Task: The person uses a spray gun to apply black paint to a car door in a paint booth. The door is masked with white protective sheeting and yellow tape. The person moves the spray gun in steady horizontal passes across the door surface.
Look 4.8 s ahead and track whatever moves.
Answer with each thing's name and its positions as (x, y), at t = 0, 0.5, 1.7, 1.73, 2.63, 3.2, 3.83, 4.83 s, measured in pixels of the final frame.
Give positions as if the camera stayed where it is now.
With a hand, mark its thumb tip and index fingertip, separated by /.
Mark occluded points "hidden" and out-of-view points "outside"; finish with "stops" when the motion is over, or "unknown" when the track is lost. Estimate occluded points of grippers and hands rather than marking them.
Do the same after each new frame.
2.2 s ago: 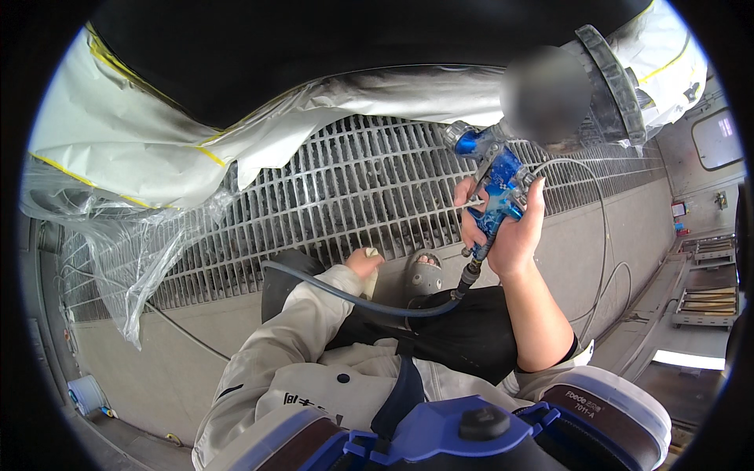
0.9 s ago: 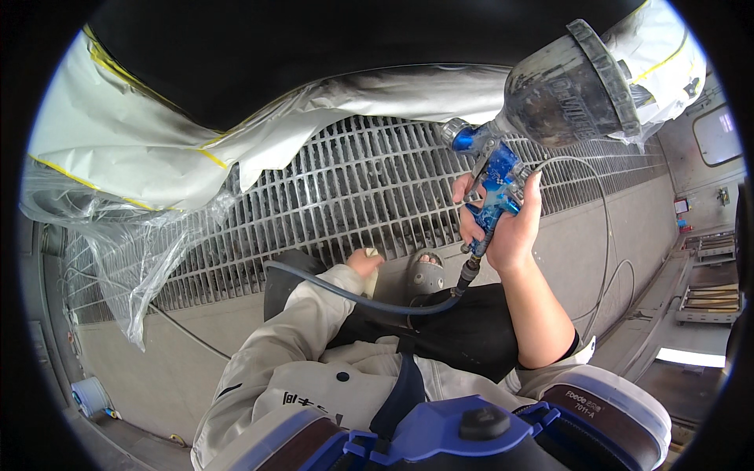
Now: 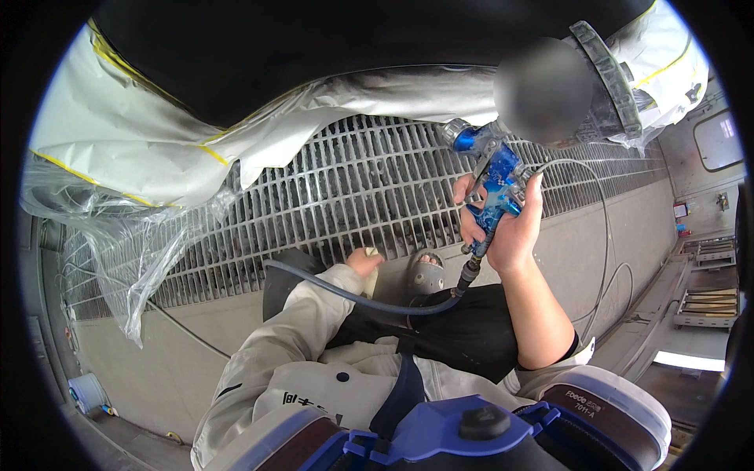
blue spray gun with grey paint cup and air hose: (509, 153) (509, 154) (513, 155) (513, 155) (515, 154) (531, 151) (559, 157) (552, 176)
right hand: (546, 171)/(472, 187) (544, 173)/(468, 183) (548, 176)/(470, 193) (548, 176)/(470, 193) (550, 175)/(472, 186) (561, 176)/(484, 174) (572, 195)/(514, 160) (564, 222)/(510, 178)

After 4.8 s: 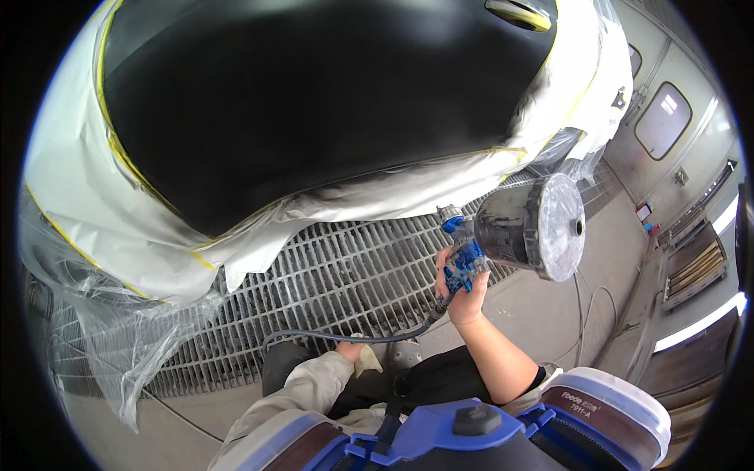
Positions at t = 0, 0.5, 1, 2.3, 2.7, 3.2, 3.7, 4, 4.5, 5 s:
blue spray gun with grey paint cup and air hose: (476, 244) (441, 234) (388, 227) (422, 231) (429, 233) (446, 239) (457, 244) stops
pale yellow tack cloth: (366, 357) (355, 361) (341, 357) (363, 347) (365, 349) stops
left hand: (366, 340)/(362, 339) (358, 343)/(347, 339) (348, 345)/(333, 340) (361, 338)/(361, 343) (362, 337)/(366, 341) (364, 341)/(370, 341) (368, 342)/(368, 344) (366, 341)/(368, 344) (364, 341)/(364, 344) (365, 336)/(370, 340)
right hand: (490, 275)/(446, 255) (461, 263)/(410, 251) (417, 244)/(366, 255) (449, 244)/(401, 263) (454, 244)/(408, 264) (469, 250)/(422, 273) (480, 255)/(433, 278) (482, 255)/(434, 279) (482, 254)/(435, 276) (480, 250)/(435, 269)

